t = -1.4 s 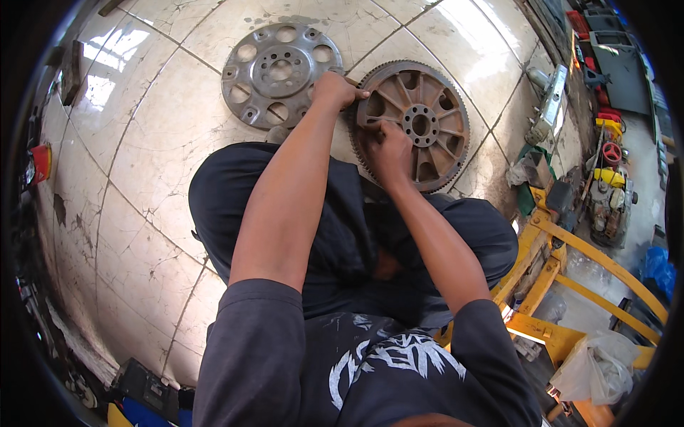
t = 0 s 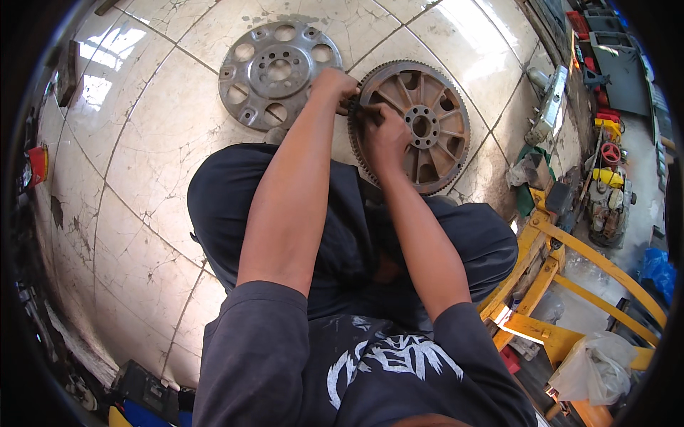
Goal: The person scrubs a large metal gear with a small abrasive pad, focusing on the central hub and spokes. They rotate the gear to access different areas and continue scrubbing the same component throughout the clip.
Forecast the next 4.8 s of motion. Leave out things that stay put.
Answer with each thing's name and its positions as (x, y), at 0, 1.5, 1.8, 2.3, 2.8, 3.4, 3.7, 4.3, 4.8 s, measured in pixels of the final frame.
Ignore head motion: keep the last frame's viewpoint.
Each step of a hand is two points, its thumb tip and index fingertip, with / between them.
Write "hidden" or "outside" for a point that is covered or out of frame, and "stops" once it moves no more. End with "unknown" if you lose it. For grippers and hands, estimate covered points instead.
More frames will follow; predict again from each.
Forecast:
small brown abrasive pad: (363, 111) (365, 114) (370, 112) (367, 118) (371, 124) stops
right hand: (363, 117)/(371, 112) (365, 108)/(370, 107) (369, 109)/(375, 106) (360, 116)/(370, 116) (363, 124)/(369, 121) (367, 121)/(372, 120) (363, 121)/(369, 121) (364, 125)/(372, 127) (358, 124)/(368, 126)

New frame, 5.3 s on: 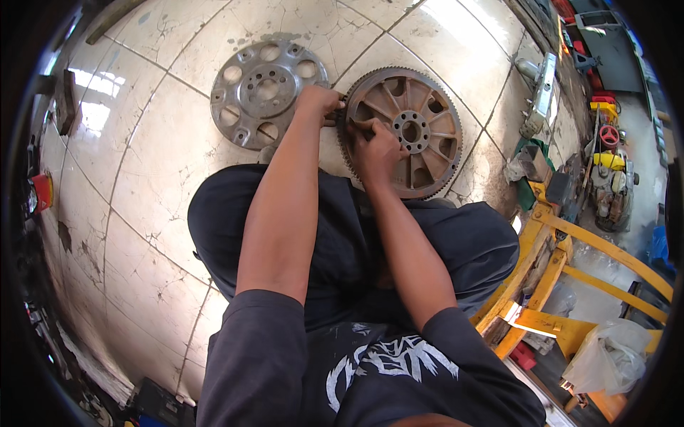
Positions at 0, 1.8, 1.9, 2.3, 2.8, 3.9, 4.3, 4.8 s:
small brown abrasive pad: (360, 128) (350, 112) (347, 115) (350, 115) (361, 134) (373, 139) (367, 124) (393, 150)
left hand: (341, 107)/(339, 104) (344, 106)/(339, 107) (338, 105)/(332, 106) (336, 105)/(339, 100) (344, 103)/(338, 104) (345, 101)/(339, 103) (346, 103)/(344, 100) (356, 92)/(354, 77)
right hand: (356, 128)/(364, 127) (352, 120)/(357, 119) (346, 121)/(352, 120) (346, 119)/(353, 118) (350, 131)/(360, 131) (364, 136)/(372, 136) (363, 125)/(367, 120) (387, 145)/(390, 134)

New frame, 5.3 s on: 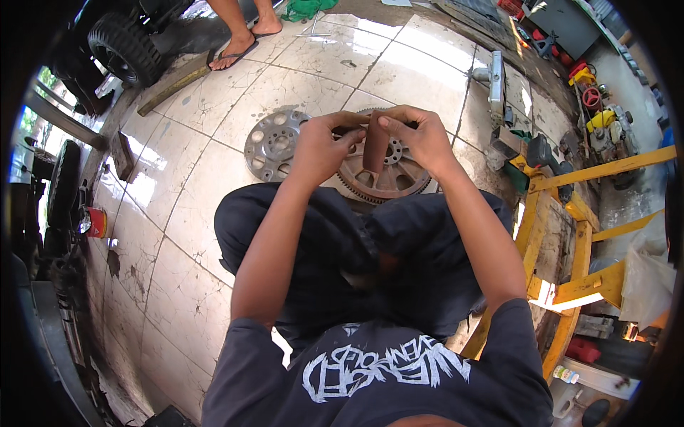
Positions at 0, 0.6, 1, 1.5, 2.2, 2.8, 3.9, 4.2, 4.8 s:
small brown abrasive pad: (376, 142) (386, 146) (362, 130) (349, 149) (353, 132) (357, 128) (350, 137) (356, 130) (352, 140)
left hand: (364, 135)/(365, 122) (330, 129)/(327, 126) (336, 139)/(333, 138) (336, 140)/(333, 138) (330, 134)/(333, 129) (333, 137)/(332, 133) (330, 138)/(331, 132) stops
right hand: (381, 124)/(378, 121) (385, 134)/(383, 135) (364, 135)/(362, 134) (345, 158)/(342, 145) (354, 149)/(346, 134) (356, 146)/(348, 129) (361, 144)/(350, 127) (357, 141)/(347, 126) (357, 147)/(344, 132)

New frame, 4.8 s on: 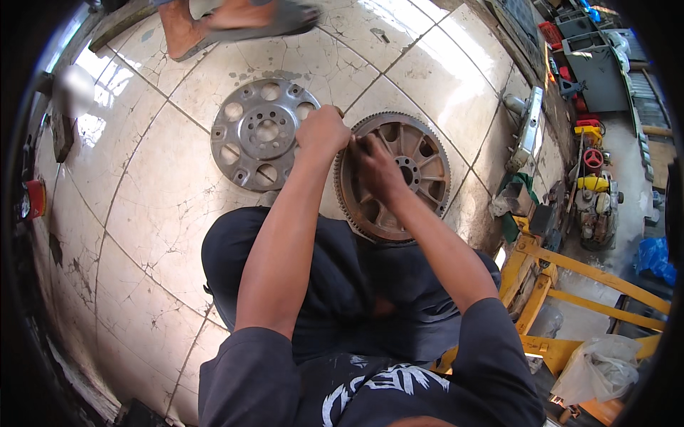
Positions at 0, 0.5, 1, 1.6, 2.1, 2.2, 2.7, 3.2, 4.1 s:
small brown abrasive pad: (362, 142) (380, 124) (389, 121) (400, 123) (395, 124) (411, 125) (407, 127) (388, 121) (380, 124)
left hand: (332, 133)/(337, 118) (337, 132)/(343, 118) (341, 128)/(335, 120) (359, 138)/(347, 130) (357, 140)/(351, 131) (356, 140)/(350, 132) (353, 138)/(348, 136) (368, 135)/(355, 138) (357, 115)/(349, 124)
right hand: (366, 153)/(356, 128) (379, 143)/(367, 129) (386, 137)/(375, 120) (400, 132)/(394, 118) (405, 134)/(397, 120) (412, 132)/(405, 122) (411, 134)/(407, 121) (394, 131)/(391, 119) (387, 133)/(380, 121)

